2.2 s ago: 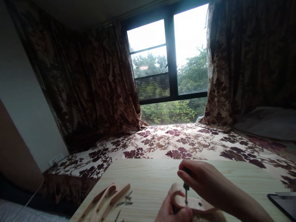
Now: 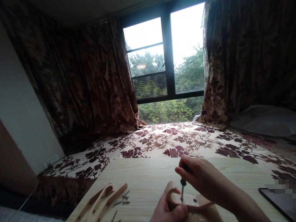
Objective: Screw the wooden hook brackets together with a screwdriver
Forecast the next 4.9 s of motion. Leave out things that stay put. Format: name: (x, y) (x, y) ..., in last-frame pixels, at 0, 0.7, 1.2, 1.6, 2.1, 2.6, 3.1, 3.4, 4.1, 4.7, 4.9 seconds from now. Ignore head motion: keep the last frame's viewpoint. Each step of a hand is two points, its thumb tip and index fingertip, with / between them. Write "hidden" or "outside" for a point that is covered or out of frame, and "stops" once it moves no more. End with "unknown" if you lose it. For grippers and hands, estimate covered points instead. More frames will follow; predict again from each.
left hand: (183, 210)/(178, 198) (184, 211)/(180, 197) (184, 211)/(181, 198) (184, 211)/(180, 200) (185, 210)/(178, 199) (186, 210)/(179, 200) (184, 212)/(180, 199) (184, 212)/(179, 199) (187, 210)/(180, 199) stops

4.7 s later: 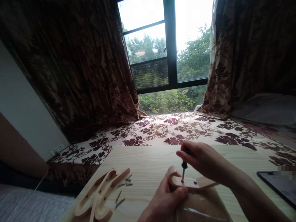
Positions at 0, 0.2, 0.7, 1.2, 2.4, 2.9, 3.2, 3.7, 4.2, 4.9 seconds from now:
left hand: (188, 190)/(179, 181) (187, 190)/(180, 181) (187, 190)/(179, 181) (187, 191)/(179, 182) (184, 195)/(178, 182) (186, 193)/(177, 182) (185, 191)/(178, 182) (189, 192)/(179, 180) stops
right hand: (179, 152)/(185, 158) (179, 154)/(183, 158) (178, 154)/(183, 157) (178, 153)/(182, 157) (175, 154)/(181, 162) (177, 156)/(182, 161) (176, 151)/(181, 157) (179, 160)/(180, 162) (184, 161)/(182, 163) (178, 159)/(180, 163)

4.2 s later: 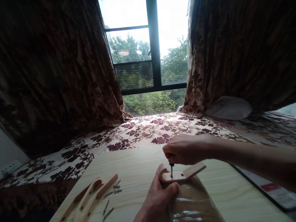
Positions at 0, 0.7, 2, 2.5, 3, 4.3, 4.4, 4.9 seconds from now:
right hand: (173, 157)/(171, 160) (168, 157)/(169, 160) (168, 154)/(173, 154) (168, 153)/(173, 155) (169, 154)/(174, 156) (166, 153)/(170, 154) (165, 153)/(170, 153) (166, 153)/(172, 156)

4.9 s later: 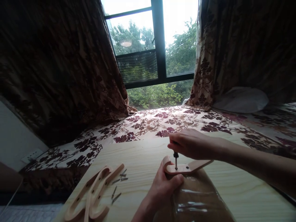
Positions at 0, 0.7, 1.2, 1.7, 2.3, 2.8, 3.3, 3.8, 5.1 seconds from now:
black-handled screwdriver: (176, 154) (177, 153) (188, 155) (188, 153) (187, 152) (177, 154) (176, 157) (177, 156) (177, 154)
right hand: (170, 145)/(176, 149) (173, 141)/(179, 144) (183, 146)/(189, 149) (182, 145)/(188, 148) (182, 145)/(189, 148) (173, 148)/(180, 152) (173, 152)/(179, 154) (177, 152)/(177, 154) (176, 148)/(177, 150)

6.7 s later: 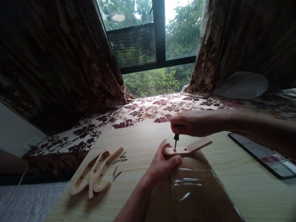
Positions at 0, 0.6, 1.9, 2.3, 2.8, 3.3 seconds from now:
black-handled screwdriver: (176, 137) (175, 137) (175, 137) (177, 139) (192, 130) (200, 136)
left hand: (183, 157)/(173, 151) (184, 157)/(173, 150) (183, 158)/(173, 150) (184, 158)/(173, 151) (184, 161)/(173, 150) (185, 167)/(175, 151)
right hand: (175, 130)/(179, 134) (172, 131)/(176, 133) (172, 132)/(176, 133) (176, 133)/(178, 136) (196, 133)/(200, 136) (207, 149)/(206, 145)

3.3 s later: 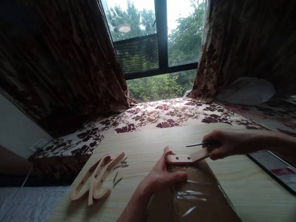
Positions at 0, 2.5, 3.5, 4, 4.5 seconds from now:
black-handled screwdriver: (203, 144) (175, 146) (174, 146) (176, 146) (177, 146)
right hand: (210, 158)/(210, 153) (176, 141)/(172, 142) (170, 138)/(174, 139) (171, 138)/(175, 139) (177, 140)/(179, 144)

